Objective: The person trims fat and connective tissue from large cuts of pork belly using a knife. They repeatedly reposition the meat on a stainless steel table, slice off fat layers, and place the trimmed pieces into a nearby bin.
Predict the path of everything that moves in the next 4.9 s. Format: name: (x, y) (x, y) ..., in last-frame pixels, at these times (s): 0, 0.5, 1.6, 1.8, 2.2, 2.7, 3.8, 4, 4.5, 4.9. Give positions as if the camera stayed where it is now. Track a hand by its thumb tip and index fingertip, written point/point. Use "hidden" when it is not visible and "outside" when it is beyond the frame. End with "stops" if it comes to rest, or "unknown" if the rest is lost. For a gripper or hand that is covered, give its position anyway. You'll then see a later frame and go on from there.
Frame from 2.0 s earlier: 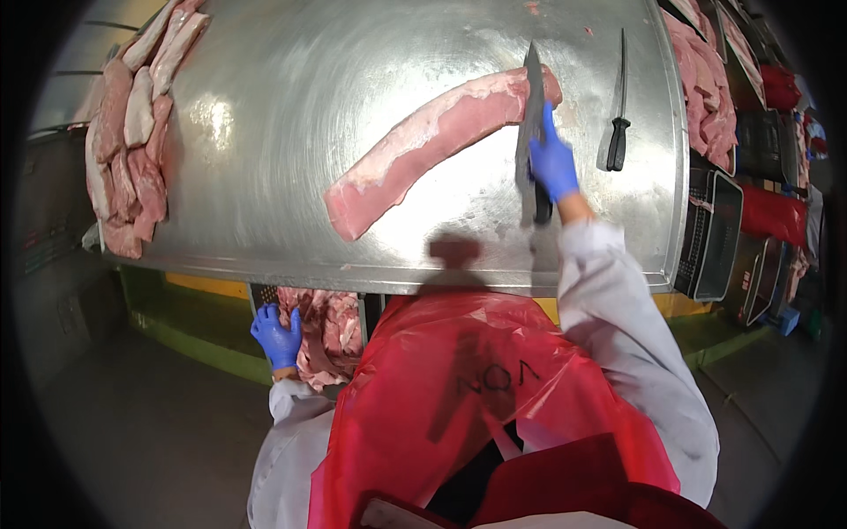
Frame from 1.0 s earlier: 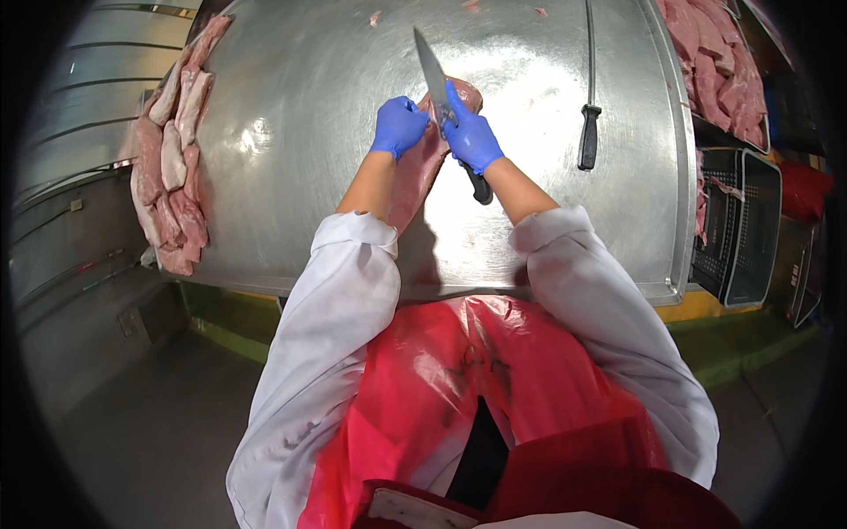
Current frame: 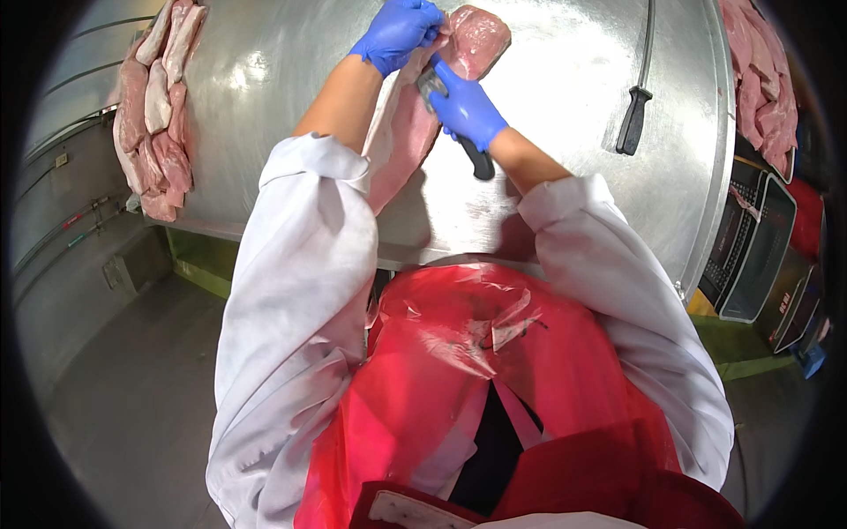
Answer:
large black-handled butcher knife: (435, 95) (432, 159) (438, 142) (370, 125) (367, 163) (365, 233) (486, 41) (493, 37) (461, 78) (454, 129)
long pink pork loin: (421, 112) (410, 115) (396, 102) (396, 102) (396, 102) (396, 102) (468, 147) (493, 144) (490, 140) (475, 138)
thin strip of pork fat: (410, 73) (391, 76) (334, 150) (337, 144) (335, 141) (291, 186) hidden hidden hidden hidden
left hand: (438, 18)/(440, 23) outside/(397, 1) (311, 146)/(307, 123) (325, 146)/(324, 128) (318, 125)/(322, 107) (275, 159)/(279, 149) (432, 163)/(417, 155) (445, 67)/(439, 72) (450, 68)/(452, 73) (440, 68)/(442, 73)
right hand: (442, 112)/(442, 67) (435, 163)/(426, 116) (440, 163)/(433, 113) (368, 134)/(362, 89) (362, 169)/(352, 129) (361, 232)/(354, 191) (492, 52)/(481, 6) (501, 53)/(489, 7) (464, 89)/(465, 45) (459, 129)/(448, 77)

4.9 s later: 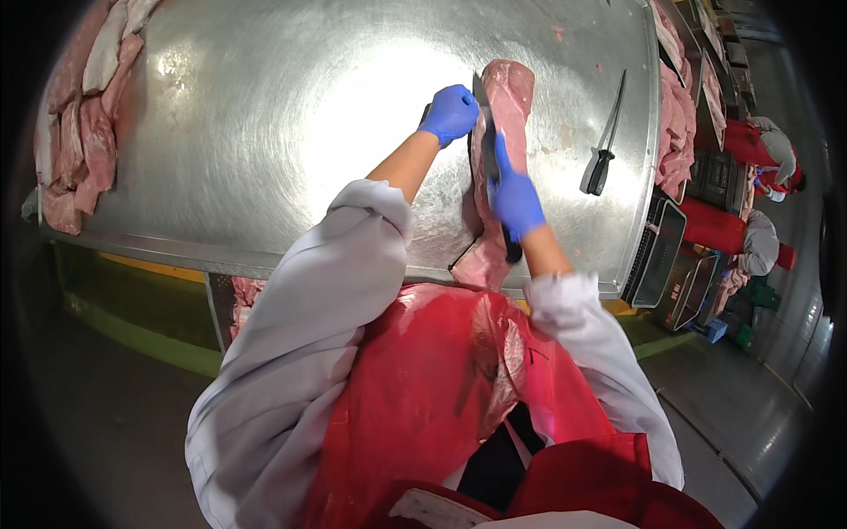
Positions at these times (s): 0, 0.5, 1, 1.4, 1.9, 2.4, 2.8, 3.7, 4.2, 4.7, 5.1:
large black-handled butcher knife: (495, 165) (515, 262) (473, 155) (502, 185) (568, 251) (515, 168) (533, 221) (532, 244) (565, 256) (449, 152) (523, 259)
long pink pork loin: (498, 175) (491, 178) (491, 178) (491, 178) (491, 178) (479, 176) (484, 173) (490, 180) stops
stringy pork fat trimming: hidden (447, 133) (441, 128) (457, 136) (402, 137) (372, 153) (372, 153) (372, 153) (372, 153) (393, 136) (370, 137)
small pork fat scrap: hidden hidden hidden hidden hidden hidden hidden (466, 200) (413, 206) (400, 164) (363, 158)
left hand: (476, 107)/(474, 110) (423, 102)/(418, 103) (436, 124)/(431, 129) (465, 114)/(462, 117) (392, 122)/(383, 126) (460, 176)/(456, 176) (455, 173)/(449, 175) (457, 178)/(454, 184) (402, 195)/(399, 191) (396, 148)/(393, 148) (355, 149)/(348, 144)
right hand: (497, 166)/(504, 121) (524, 282)/(529, 237) (485, 171)/(476, 132) (506, 186)/(489, 149) (578, 251)/(556, 219) (521, 186)/(512, 144) (544, 227)/(528, 189) (527, 239)/(507, 207) (572, 264)/(555, 224) (472, 172)/(451, 133) (531, 275)/(524, 231)

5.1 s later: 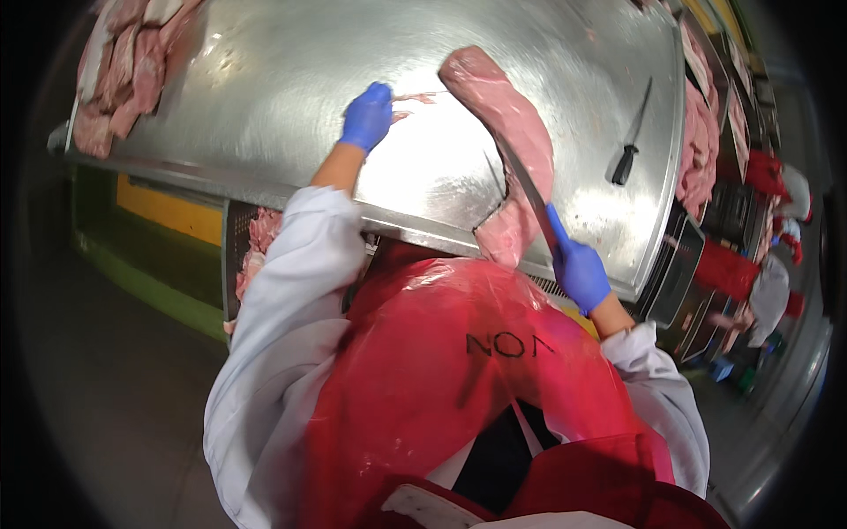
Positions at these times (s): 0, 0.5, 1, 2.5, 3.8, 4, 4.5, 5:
large black-handled butcher knife: (545, 225) (517, 177) (571, 229) (587, 285) (625, 280) (617, 277) (576, 177) (556, 162)
long pink pork loin: (523, 145) (523, 145) (525, 159) (603, 124) hidden hidden hidden hidden
cut half of pink pork loin: hidden hidden hidden (625, 193) (770, 181) hidden hidden hidden
left hand: (392, 107)/(386, 101) (264, 261)/(265, 241) (538, 219)/(550, 210) (644, 117)/(638, 103) (681, 167)/(676, 148) (558, 152)/(555, 133) (177, 82)/(145, 88) (143, 50)/(127, 60)
right hand: (552, 243)/(549, 196) (509, 198)/(534, 171) (577, 243)/(573, 208) (578, 304)/(601, 282) (616, 294)/(633, 279) (611, 283)/(628, 263) (575, 197)/(589, 164) (554, 178)/(565, 141)

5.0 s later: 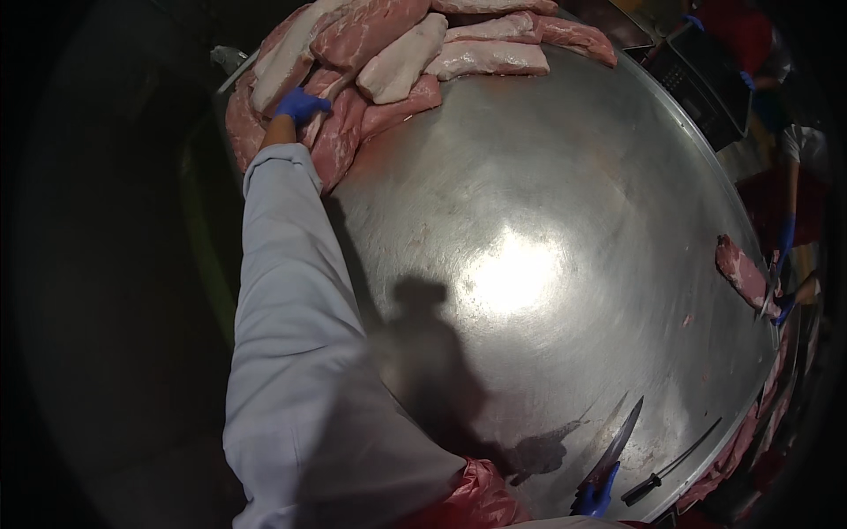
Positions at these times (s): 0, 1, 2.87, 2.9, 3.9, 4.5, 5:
large black-handled butcher knife: (600, 476) (585, 486) (643, 376) (652, 363) (577, 448) outside (594, 527)
thick pork loin with white fat cap: (322, 95) (423, 335) (586, 399) (586, 399) (586, 399) (585, 395) (573, 435)
long meaty strip of pork trim: hidden hidden hidden hidden hidden (604, 390) (598, 413)
left hand: (331, 105)/(309, 93) (463, 374)/(463, 340) (614, 388)/(635, 354) (616, 386)/(637, 353) (581, 418)/(599, 381) (595, 397)/(594, 363) (606, 419)/(603, 410)
right hand: (589, 487)/(618, 464) (570, 502)/(599, 484) (637, 388)/(658, 360) (641, 379)/(660, 352) (574, 456)/(598, 426) outside outside/(612, 519)

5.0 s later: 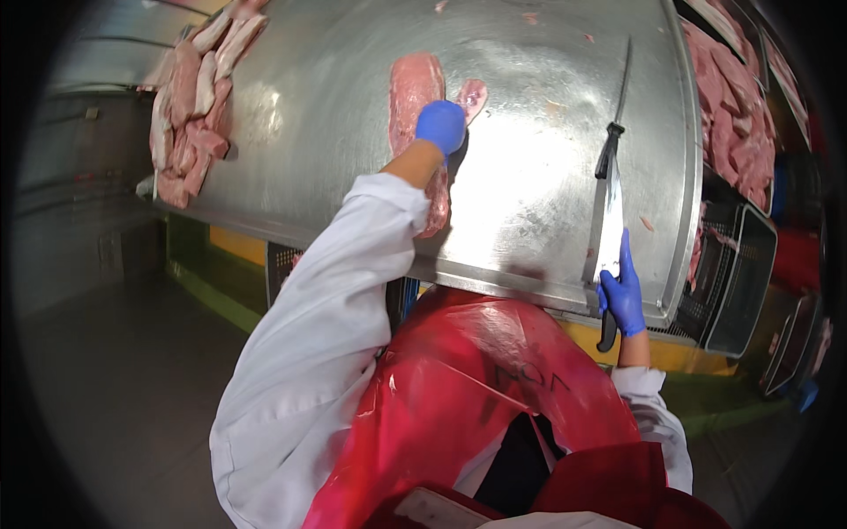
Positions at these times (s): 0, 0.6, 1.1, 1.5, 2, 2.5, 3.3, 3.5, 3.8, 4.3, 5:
large black-handled butcher knife: (610, 254) (475, 133) (414, 213) (524, 227) (591, 234) (580, 270) (511, 126) (493, 96) (508, 151) (477, 169) (528, 220)
thick pork loin with white fat cap: (417, 143) (417, 143) (417, 143) (417, 143) (457, 131) (478, 152) (474, 152) (478, 153) (464, 154) (461, 162) (461, 162)
long meaty strip of pork trim: (458, 126) (411, 138) (339, 170) (264, 285) hidden hidden hidden hidden hidden hidden hidden
ragged pork membrane trimming: hidden hidden hidden hidden hidden hidden hidden hidden (472, 69) (423, 64) (421, 194)
left hand: (460, 120)/(451, 117) (384, 114)/(393, 108) (303, 101)/(310, 97) (221, 318)/(210, 307) (449, 148)/(443, 126) (478, 68)/(469, 75) (469, 60)/(461, 63) (490, 57)/(482, 58) (471, 47)/(471, 51) (429, 0)/(434, 9) (459, 170)/(455, 171)
right hand: (606, 275)/(626, 229) (471, 131)/(472, 92) (444, 221)/(406, 201) (545, 243)/(513, 207) (585, 257)/(602, 212) (567, 287)/(604, 253) (505, 118)/(494, 86) (496, 105)/(484, 76) (504, 151)/(491, 114) (488, 186)/(474, 145) (523, 245)/(537, 187)

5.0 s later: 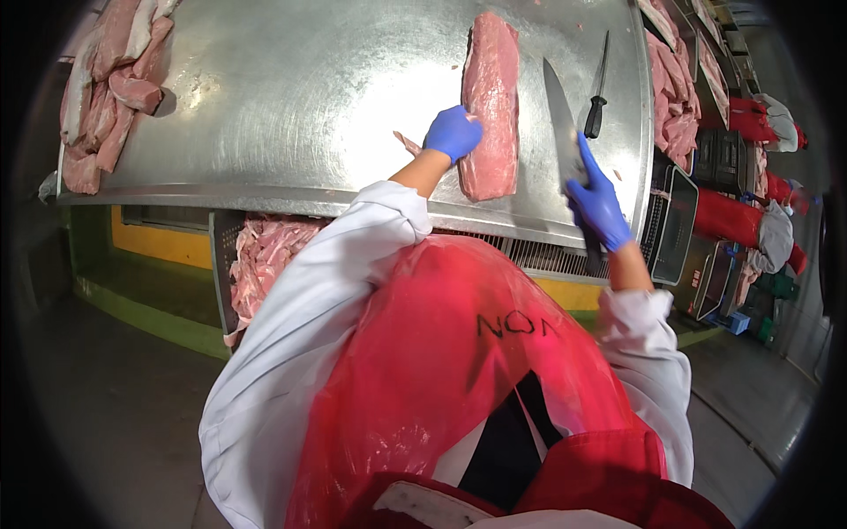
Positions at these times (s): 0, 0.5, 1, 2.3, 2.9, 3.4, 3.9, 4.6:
large black-handled butcher knife: (572, 165) (492, 187) (495, 182) (489, 239) (550, 202) (563, 235) (576, 171) (573, 148)
thick pork loin with white fat cap: (491, 106) (491, 106) (491, 106) (491, 106) (476, 118) (459, 116) (462, 91) (465, 92)
ragged pork membrane trimming: (426, 143) (430, 134) (440, 150) (418, 227) hidden hidden hidden hidden
left hand: (476, 120)/(463, 122) (457, 121)/(459, 125) (436, 131)/(430, 123) (383, 247)/(376, 237) (493, 127)/(444, 79) (446, 68)/(448, 53) (479, 100)/(477, 66) (510, 89)/(508, 82)
right hand: (569, 186)/(577, 139) (497, 193)/(491, 149) (504, 201)/(500, 157) (504, 251)/(488, 216) (548, 218)/(564, 175) (553, 249)/(577, 220) (571, 191)/(585, 161) (572, 160)/(582, 131)

